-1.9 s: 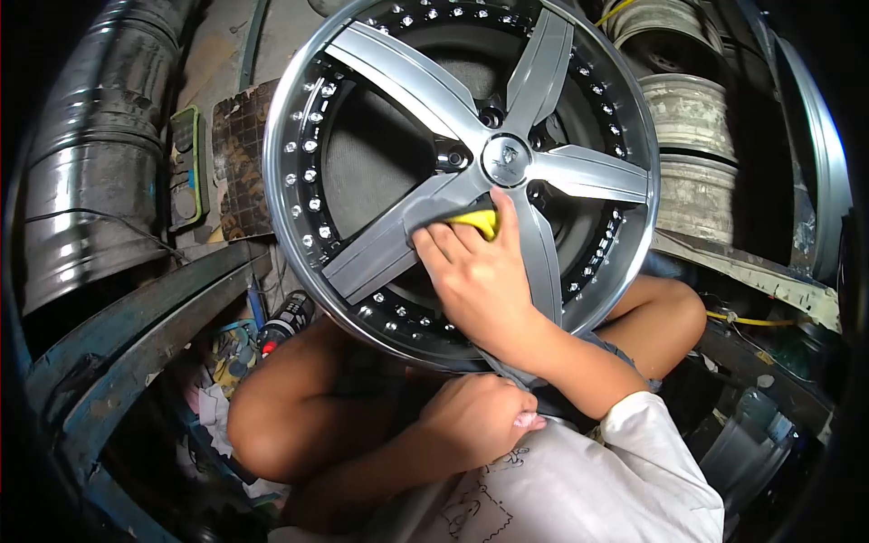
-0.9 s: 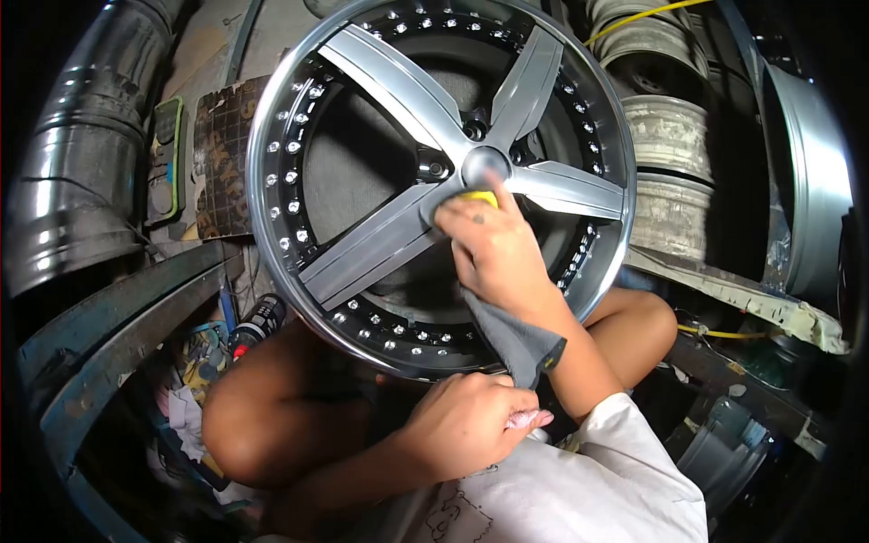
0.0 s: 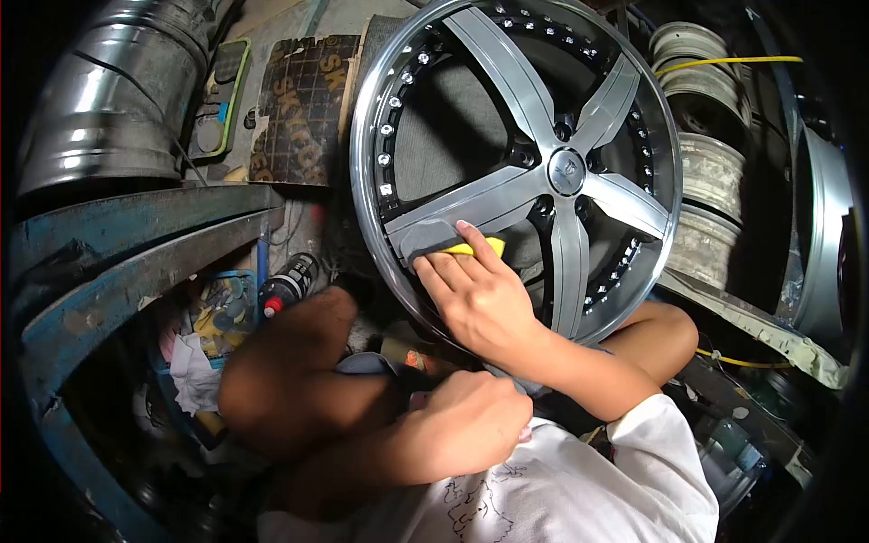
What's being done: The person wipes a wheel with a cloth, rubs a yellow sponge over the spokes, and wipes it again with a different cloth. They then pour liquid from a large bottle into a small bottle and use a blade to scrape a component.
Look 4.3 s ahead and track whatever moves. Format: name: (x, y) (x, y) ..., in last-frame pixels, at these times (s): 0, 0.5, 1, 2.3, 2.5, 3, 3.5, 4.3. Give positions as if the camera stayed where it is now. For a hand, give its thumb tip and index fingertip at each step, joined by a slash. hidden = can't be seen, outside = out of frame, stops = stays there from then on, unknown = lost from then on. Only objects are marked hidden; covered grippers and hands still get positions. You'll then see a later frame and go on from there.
gray and yellow cloth: (455, 246) (460, 247) (485, 241) (460, 251) (470, 280) (522, 259) (504, 200) (659, 444)
small black bottle wrapped in pink cloth: (524, 433) (526, 439) (528, 445) (526, 452) (529, 452) (533, 448) (534, 436) (562, 526)
left hand: (522, 433)/(498, 430) (518, 441)/(498, 439) (530, 444)/(504, 440) (531, 446)/(508, 442) (533, 450)/(512, 447) (540, 449)/(513, 446) (548, 439)/(520, 435) (566, 535)/(561, 524)
right hand: (439, 289)/(419, 253) (440, 283)/(435, 248) (464, 274)/(460, 245) (449, 307)/(433, 267) (463, 330)/(445, 295) (515, 300)/(504, 269) (490, 247)/(479, 209) (611, 455)/(634, 438)

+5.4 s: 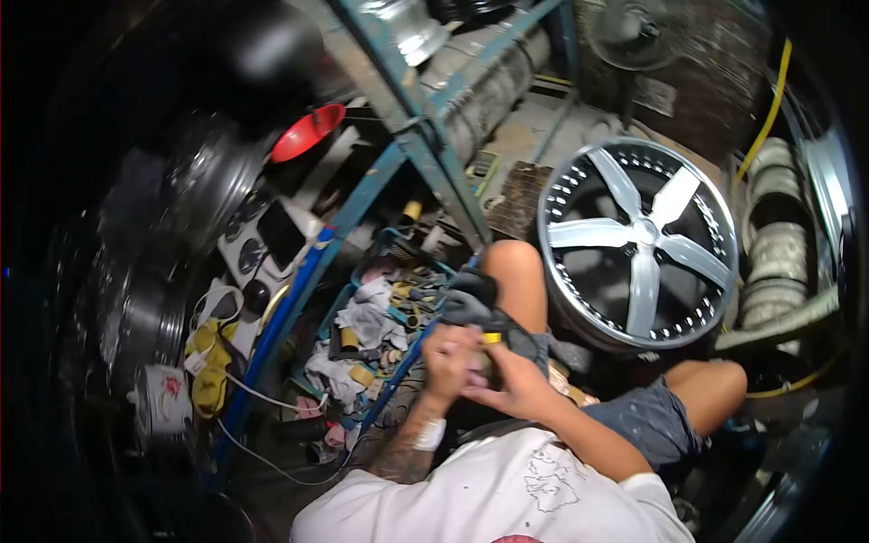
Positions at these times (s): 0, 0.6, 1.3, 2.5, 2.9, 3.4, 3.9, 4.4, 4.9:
gray and yellow cloth: (475, 312) (418, 296) (415, 320) stops
small black bottle wrapped in pink cloth: (474, 372) (385, 318) (617, 384) (668, 477) (640, 472) (639, 486) (607, 493) (633, 504) (640, 496)
slim scraper blade: hidden (508, 350) (601, 396) (678, 491) (647, 495) (655, 516) (600, 541) outside (655, 527)
small black bottle cap: hidden hidden hidden (668, 475) (649, 479) (656, 496) (628, 508) (652, 518) (652, 505)
left hand: (471, 332)/(474, 339) (363, 281)/(374, 293) (627, 345)/(624, 361) (655, 490)/(679, 474) (627, 477)/(656, 471) (631, 502)/(635, 482) (596, 501)/(603, 496) (621, 518)/(629, 505) (628, 515)/(646, 496)
right hand: (473, 387)/(473, 352) (507, 357)/(507, 362) (585, 402)/(598, 382) (677, 477)/(670, 461) (647, 486)/(658, 492) (648, 506)/(660, 493) (615, 528)/(621, 521) (639, 530)/(658, 522) (648, 517)/(659, 511)

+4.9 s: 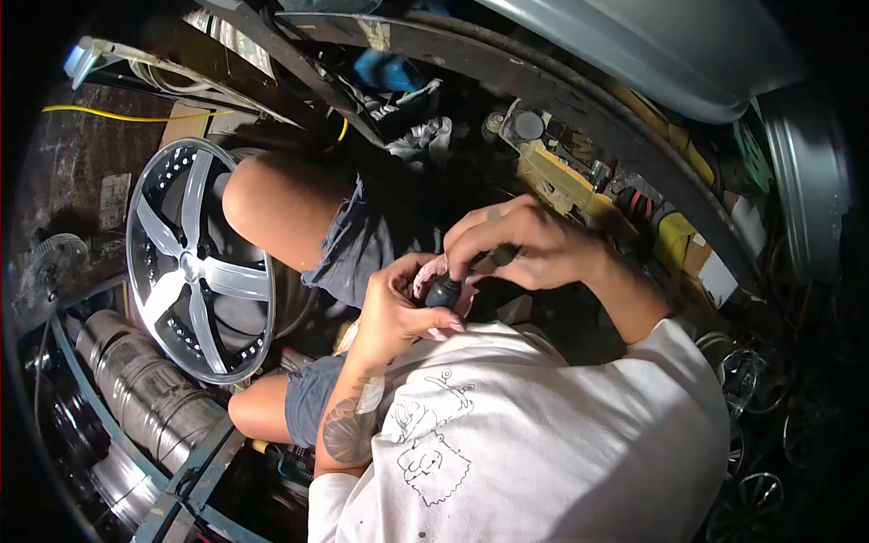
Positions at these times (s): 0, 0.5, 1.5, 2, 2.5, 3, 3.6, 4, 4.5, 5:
small black bottle wrapped in pink cloth: (440, 291) (434, 288) (342, 301) (363, 336) (410, 367) (443, 379) (388, 376) (343, 333) (457, 213) (497, 244)
large plastic bottle with orange cap: hidden hidden hidden hidden hidden hidden hidden (463, 140) (582, 229) (648, 260)
slim scraper blade: (500, 255) (514, 226) hidden hidden hidden (479, 166) (514, 190) (551, 217) (622, 278) (701, 345)
small black bottle cap: (447, 285) (455, 251) hidden hidden hidden hidden hidden hidden hidden hidden
left hand: (467, 316)/(449, 265) (461, 328)/(444, 260) (367, 323)/(334, 274) (393, 358)/(343, 318) (429, 384)/(402, 357) (440, 410)/(441, 370) (400, 388)/(382, 367) (367, 341)/(335, 299) (455, 234)/(448, 207) (493, 273)/(488, 241)
right hand: (477, 275)/(459, 269) (465, 263)/(458, 235) (483, 224)/(488, 222) (485, 191)/(486, 181) (538, 300)/(536, 293) (487, 178)/(483, 173) (470, 143)/(474, 124) (462, 164)/(483, 132) (586, 264)/(616, 211) (677, 321)/(707, 253)

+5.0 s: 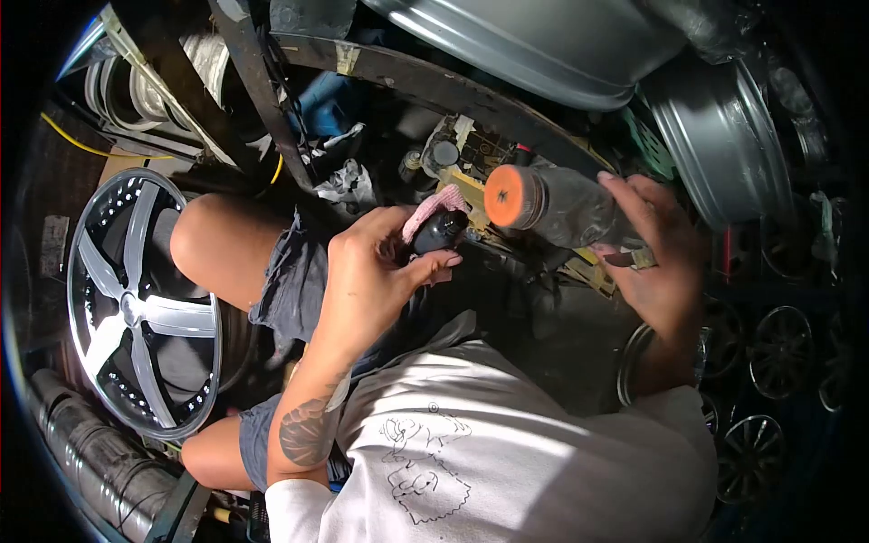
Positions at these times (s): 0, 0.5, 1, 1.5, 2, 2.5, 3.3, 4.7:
small black bottle wrapped in pink cloth: (437, 228) (429, 238) (439, 225) (452, 218) (453, 222) (453, 224) (461, 234) (444, 238)
large plastic bottle with orange cap: (563, 206) (547, 203) (553, 183) (559, 180) (562, 184) (563, 188) (571, 218) (563, 202)
slim scraper blade: (629, 258) (625, 255) (632, 235) (639, 231) (643, 237) (643, 242) (644, 271) (645, 259)
left hand: (437, 254)/(429, 227) (437, 271)/(417, 236) (447, 252)/(433, 224) (466, 246)/(453, 222) (468, 252)/(457, 226) (464, 253)/(449, 238) (466, 263)/(459, 224) (448, 269)/(440, 227)
right hand: (603, 254)/(606, 180) (600, 237)/(595, 166) (613, 215)/(593, 145) (623, 210)/(602, 141) (622, 217)/(605, 150) (622, 221)/(606, 154) (622, 259)/(614, 190) (629, 237)/(616, 167)

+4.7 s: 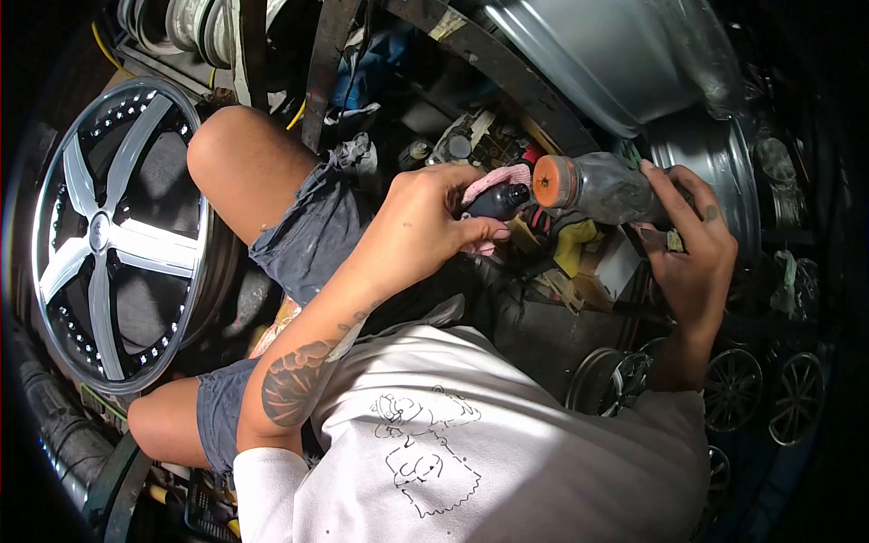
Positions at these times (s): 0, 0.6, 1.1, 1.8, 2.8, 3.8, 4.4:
small black bottle wrapped in pink cloth: (496, 200) (494, 203) (366, 149) (345, 159) (310, 192) (325, 213) (298, 222)
large plastic bottle with orange cap: (602, 189) (587, 200) (425, 193) hidden hidden hidden hidden
left hand: (496, 227)/(491, 191) (494, 229)/(490, 196) (386, 163)/(371, 134) (360, 165)/(339, 150) (340, 192)/(307, 187) (336, 223)/(313, 197) (324, 230)/(301, 207)
right hand: (645, 226)/(651, 167) (612, 243)/(622, 179) (416, 212)/(436, 184) (392, 229)/(395, 218) (370, 196)/(373, 189) (405, 242)/(400, 239) (413, 241)/(411, 236)

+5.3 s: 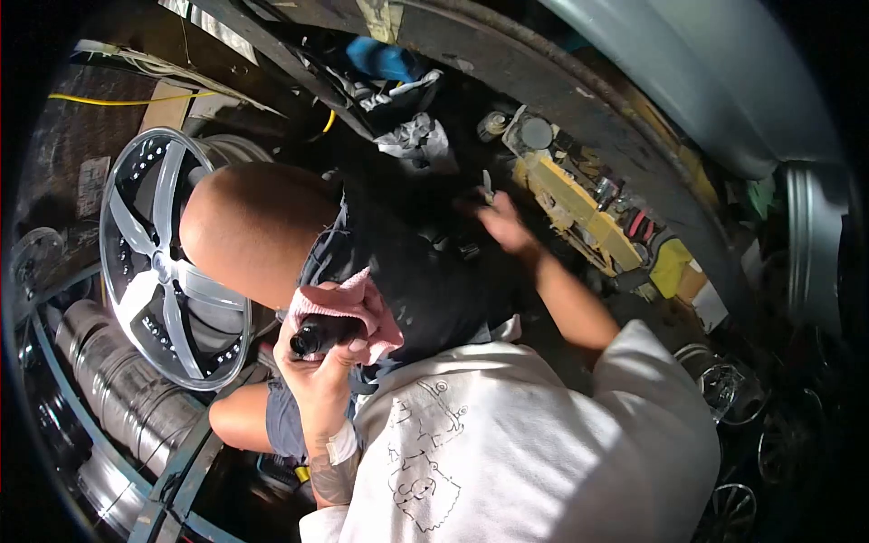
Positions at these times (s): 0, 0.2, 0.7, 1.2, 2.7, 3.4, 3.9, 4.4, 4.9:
small black bottle wrapped in pink cloth: (337, 327) (355, 312) (354, 308) (219, 362) (377, 297) (320, 324) (298, 311) (296, 292) (291, 291)
slim scraper blade: (487, 187) (523, 186) (497, 187) hidden (423, 274) (320, 280) (302, 279) (322, 266) (315, 272)
small black bottle cap: hidden (473, 208) (447, 209) hidden (365, 292) (311, 312) (291, 302) (298, 280) (290, 282)
left hand: (366, 340)/(337, 296) (373, 327)/(351, 290) (371, 323)/(356, 288) (228, 380)/(189, 314) (386, 321)/(375, 287) (328, 354)/(334, 320) (311, 340)/(300, 310) (307, 307)/(282, 284) (310, 316)/(275, 284)
right hand: (462, 203)/(466, 195) (481, 203)/(473, 195) (463, 209)/(440, 192) (492, 226)/(496, 214) (381, 308)/(352, 278) (313, 330)/(301, 296) (296, 328)/(281, 281) (299, 305)/(298, 269) (287, 288)/(293, 271)

